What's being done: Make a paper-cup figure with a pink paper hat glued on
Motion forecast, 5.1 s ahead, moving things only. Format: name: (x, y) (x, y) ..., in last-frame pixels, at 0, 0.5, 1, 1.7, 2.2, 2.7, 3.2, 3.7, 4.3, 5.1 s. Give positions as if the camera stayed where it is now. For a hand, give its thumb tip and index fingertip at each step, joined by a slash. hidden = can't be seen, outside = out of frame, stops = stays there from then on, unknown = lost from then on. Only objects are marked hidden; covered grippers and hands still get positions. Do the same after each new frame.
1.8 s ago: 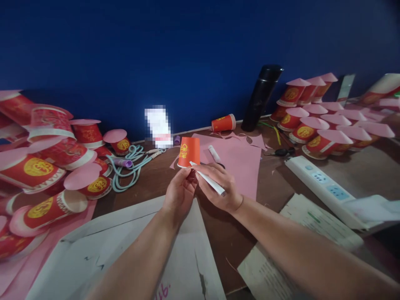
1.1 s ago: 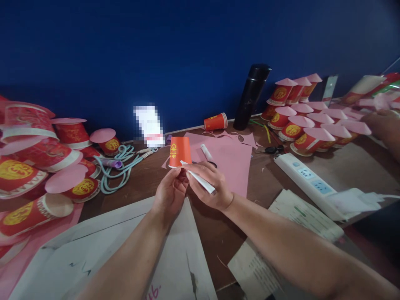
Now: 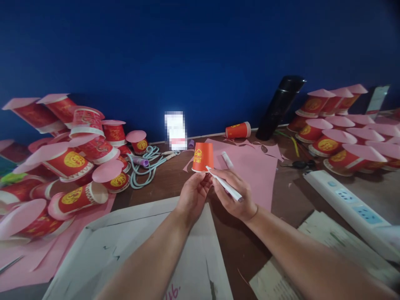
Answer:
white marker pen: (225, 184) (224, 186) (223, 184) (223, 183) (223, 183) (225, 183) (225, 183) (223, 184) (223, 187) (227, 174)
left hand: (204, 172)/(206, 170) (205, 173)/(206, 171) (205, 174)/(207, 171) (205, 174)/(207, 171) (205, 174)/(208, 172) (202, 172)/(203, 169) (198, 170)/(201, 168) (197, 170)/(200, 168) (192, 172)/(193, 171) (193, 172)/(195, 170)
right hand: (216, 183)/(210, 171) (215, 185)/(209, 173) (214, 182)/(209, 172) (214, 182)/(210, 170) (214, 182)/(209, 171) (215, 182)/(210, 171) (216, 182)/(211, 171) (215, 184)/(209, 173) (214, 185)/(208, 174) (217, 170)/(217, 165)

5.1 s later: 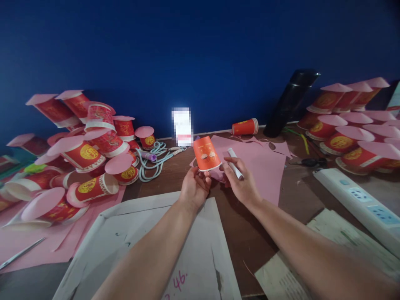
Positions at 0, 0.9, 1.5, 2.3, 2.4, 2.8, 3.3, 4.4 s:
white marker pen: (235, 169) (244, 163) (236, 175) (234, 175) (234, 175) (235, 174) stops
left hand: (200, 167)/(202, 164) (207, 165)/(208, 163) (215, 168)/(216, 168) (217, 167)/(218, 169) (218, 168)/(219, 168) (218, 168)/(219, 169) (218, 168)/(219, 169) (221, 169)/(222, 170)
right hand: (224, 164)/(225, 160) (233, 158)/(230, 157) (226, 173)/(222, 165) stops

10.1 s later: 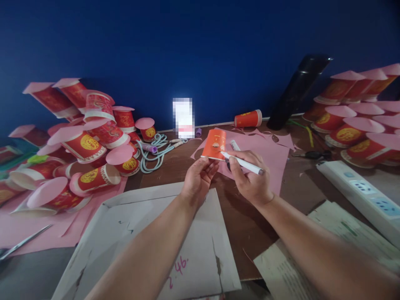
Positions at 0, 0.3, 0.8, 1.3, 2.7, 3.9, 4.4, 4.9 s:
white marker pen: (242, 163) (243, 162) (243, 162) (243, 162) (249, 157) (251, 157) (247, 156) (242, 161)
right hand: (231, 160)/(228, 155) (232, 160)/(229, 155) (232, 160)/(229, 154) (232, 159)/(229, 154) (239, 153)/(232, 158) (241, 153)/(233, 157) (236, 153)/(230, 162) (229, 153)/(225, 153)

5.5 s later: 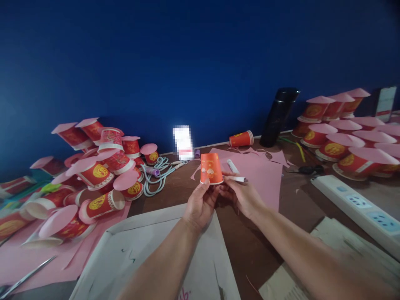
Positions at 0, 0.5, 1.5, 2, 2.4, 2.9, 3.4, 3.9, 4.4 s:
white marker pen: (235, 179) (235, 188) (235, 185) (235, 185) (233, 187) (239, 184) (234, 186) (237, 185) (234, 186)
left hand: (209, 180)/(211, 177) (206, 181)/(205, 179) (208, 181)/(208, 179) (208, 181)/(208, 180) (208, 182)/(208, 182) stops
right hand: (224, 176)/(223, 173) (226, 189)/(221, 177) (224, 185)/(220, 179) (225, 185)/(220, 180) (222, 186)/(219, 185) (229, 184)/(224, 179) (222, 187)/(220, 185) (224, 185)/(222, 183) (223, 186)/(221, 187)

